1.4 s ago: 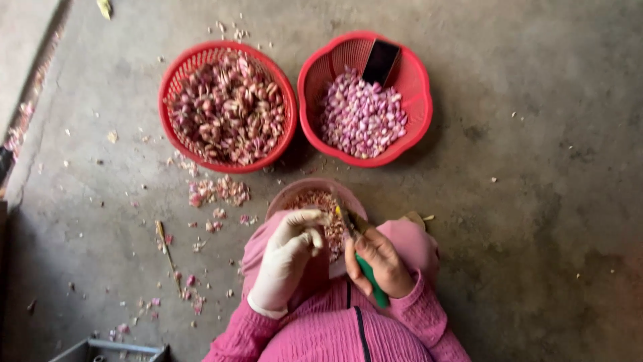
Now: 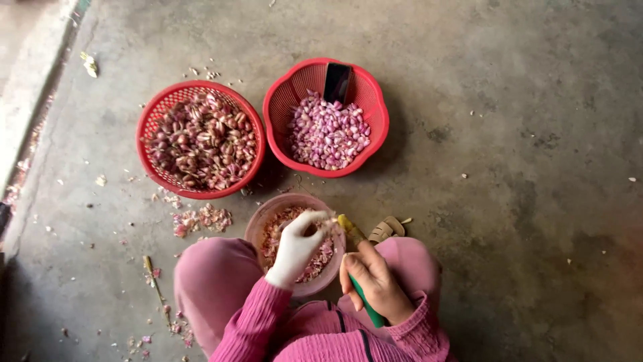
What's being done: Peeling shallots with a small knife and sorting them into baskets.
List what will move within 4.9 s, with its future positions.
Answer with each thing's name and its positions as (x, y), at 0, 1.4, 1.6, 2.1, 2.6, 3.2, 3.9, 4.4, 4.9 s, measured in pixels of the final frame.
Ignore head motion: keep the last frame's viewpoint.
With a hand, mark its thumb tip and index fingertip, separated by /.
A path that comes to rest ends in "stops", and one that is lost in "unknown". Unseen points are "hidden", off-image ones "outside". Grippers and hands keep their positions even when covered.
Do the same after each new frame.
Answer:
green-handled knife: (353, 275) (325, 269) (326, 263) (322, 267) (327, 261) (328, 260) (344, 254) (337, 262) (337, 260)
pale purple shallot: (328, 221) (299, 233) (299, 232) (298, 230) (297, 232) (297, 233) hidden hidden hidden
small pinkish shallot: hidden hidden hidden hidden hidden hidden hidden (325, 215) (309, 227)
left hand: (326, 230)/(331, 215) (295, 241)/(296, 227) (294, 238)/(297, 224) (293, 236)/(296, 222) (295, 239)/(292, 231) (293, 240)/(293, 228) (320, 209)/(320, 198) (316, 208)/(326, 184) (310, 235)/(308, 223)
right hand: (348, 260)/(351, 269) (323, 260)/(307, 244) (325, 257)/(318, 259) (321, 261)/(319, 265) (327, 258)/(320, 257) (328, 253)/(311, 242) (348, 248)/(336, 224) (337, 254)/(325, 235) (337, 250)/(320, 232)

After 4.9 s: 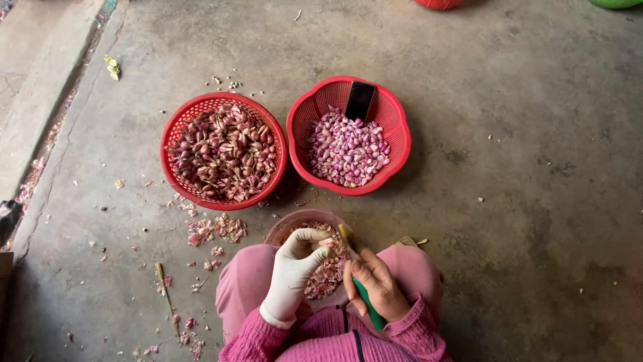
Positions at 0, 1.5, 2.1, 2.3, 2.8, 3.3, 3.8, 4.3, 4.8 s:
right hand: (355, 265)/(338, 247) (349, 263)/(343, 230) (350, 267)/(333, 247) (348, 271)/(344, 282) (344, 277)/(332, 256) (347, 272)/(328, 248) (351, 270)/(330, 250) (348, 273)/(329, 252) (347, 276)/(330, 250)

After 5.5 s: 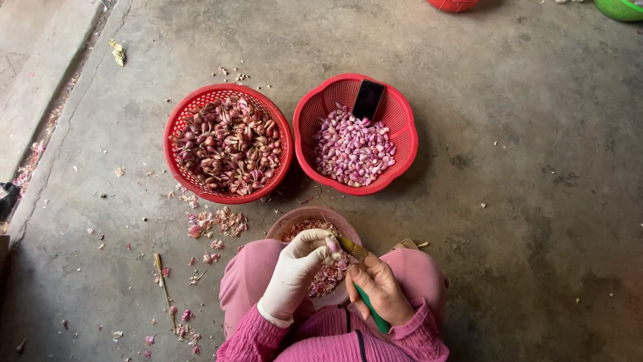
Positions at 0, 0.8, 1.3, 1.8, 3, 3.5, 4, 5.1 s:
green-handled knife: (354, 278) (355, 277) (352, 281) (361, 273) (366, 268) (350, 261) (353, 268) (353, 261)
magenta shallot: hidden hidden hidden hidden hidden (319, 227) (320, 240) (326, 238)
left hand: (326, 252)/(329, 235) (325, 250)/(330, 235) (325, 253)/(323, 234) (326, 251)/(330, 234) (268, 173)/(266, 170) (317, 235)/(316, 223) (323, 246)/(319, 236) (327, 244)/(326, 227)
right hand: (352, 272)/(339, 249) (353, 271)/(336, 252) (352, 275)/(342, 269) (363, 269)/(349, 247) (366, 272)/(366, 279) (349, 266)/(350, 255) (350, 271)/(334, 244) (348, 266)/(339, 257)

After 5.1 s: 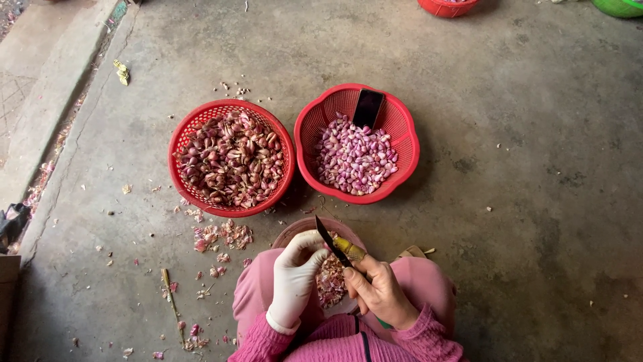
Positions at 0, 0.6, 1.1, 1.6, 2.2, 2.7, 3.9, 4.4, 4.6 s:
right hand: (348, 276)/(338, 267) (356, 266)/(351, 273) (347, 277)/(334, 251) (348, 274)/(336, 267) (352, 273)/(333, 251) (353, 279)/(347, 254) (355, 273)/(335, 254) (352, 276)/(341, 268) (351, 277)/(338, 264)

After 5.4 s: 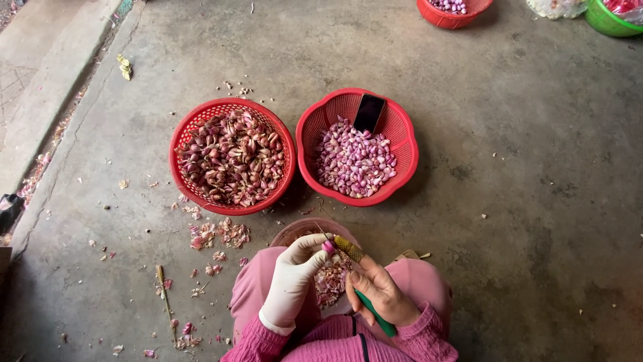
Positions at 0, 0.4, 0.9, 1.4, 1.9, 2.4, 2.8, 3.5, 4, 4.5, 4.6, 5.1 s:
green-handled knife: (353, 281) (352, 280) (354, 279) (356, 278) (352, 279) (353, 279) (351, 280) (358, 277) (349, 283) (351, 279) (350, 278) (370, 265)
magenta shallot: (329, 246) (330, 249) (331, 249) (335, 250) (330, 243) (333, 247) (331, 248) (329, 249) (327, 240) (329, 247) (329, 246) (340, 230)
left hand: (326, 255)/(330, 240) (325, 257)/(326, 242) (322, 255)/(329, 241) (323, 253)/(329, 240) (327, 251)/(328, 236) (332, 256)/(329, 241) (331, 254)/(328, 241) (328, 256)/(329, 235) (320, 247)/(326, 232) (323, 252)/(324, 244) (324, 251)/(325, 245) (336, 234)/(338, 222)
right hand: (353, 275)/(336, 252) (354, 274)/(337, 254) (354, 273)/(337, 252) (356, 268)/(340, 263) (354, 272)/(336, 255) (354, 273)/(340, 256) (350, 275)/(336, 250) (362, 271)/(342, 248) (349, 276)/(335, 269) (352, 273)/(342, 272) (352, 275)/(342, 257) (372, 262)/(367, 262)

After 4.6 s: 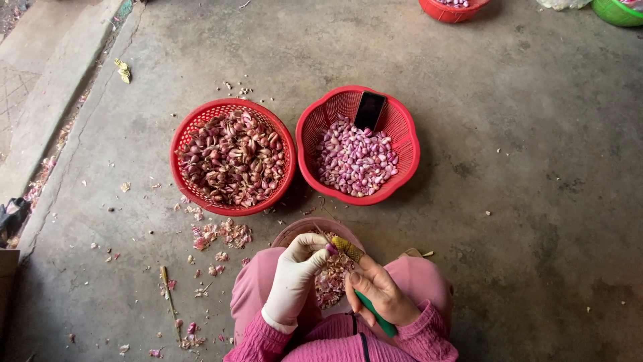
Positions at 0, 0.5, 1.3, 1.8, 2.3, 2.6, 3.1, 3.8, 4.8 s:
green-handled knife: (352, 281) (372, 268) (391, 263) (364, 271) (351, 273) (356, 276) stops
magenta shallot: (331, 248) (341, 233) hidden hidden hidden hidden hidden hidden hidden
magenta shallot: hidden hidden (364, 199) (346, 236) (334, 240) (334, 241) (332, 242) (336, 245) (334, 248)
left hand: (325, 254)/(326, 247) (337, 236)/(339, 224) (356, 204)/(367, 187) (342, 242)/(344, 222) (330, 246)/(326, 223) (329, 249)/(329, 232) (327, 251)/(328, 233) (329, 253)/(332, 242) (331, 256)/(330, 246)
right hand: (354, 277)/(343, 259) (374, 265)/(369, 265) (390, 254)/(388, 220) (364, 262)/(360, 276) (352, 271)/(345, 273) (355, 269)/(343, 259) (356, 271)/(347, 259) (358, 273)/(340, 248) (359, 273)/(346, 264)

